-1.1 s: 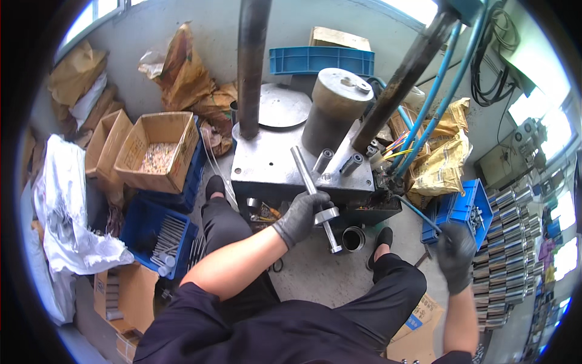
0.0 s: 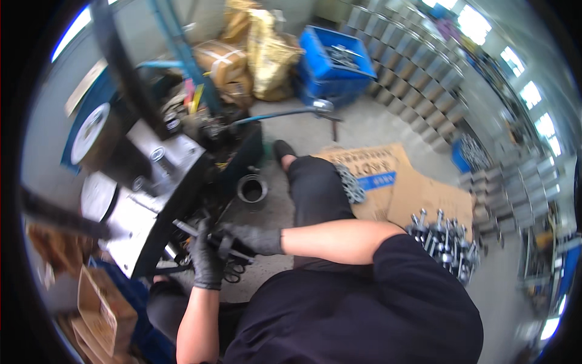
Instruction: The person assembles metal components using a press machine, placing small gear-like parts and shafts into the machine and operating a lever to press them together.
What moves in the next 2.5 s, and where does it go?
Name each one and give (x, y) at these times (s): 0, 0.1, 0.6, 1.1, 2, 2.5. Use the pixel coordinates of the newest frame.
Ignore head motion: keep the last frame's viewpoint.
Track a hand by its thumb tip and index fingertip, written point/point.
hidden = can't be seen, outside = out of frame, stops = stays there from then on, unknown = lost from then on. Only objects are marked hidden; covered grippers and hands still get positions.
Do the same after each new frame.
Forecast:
steel shaft with gear-like disc: (215, 242) (209, 241) (220, 215) (352, 173) (411, 244) (410, 237)
left hand: (204, 220)/(210, 220) (202, 223)/(204, 219) (201, 227)/(197, 217) (208, 229)/(204, 216) (230, 234)/(227, 221) (231, 238)/(229, 225)
right hand: (222, 226)/(216, 242) (214, 223)/(204, 234) (233, 197)/(231, 220) (372, 166)/(346, 159) (411, 243)/(414, 237) (410, 247)/(410, 235)

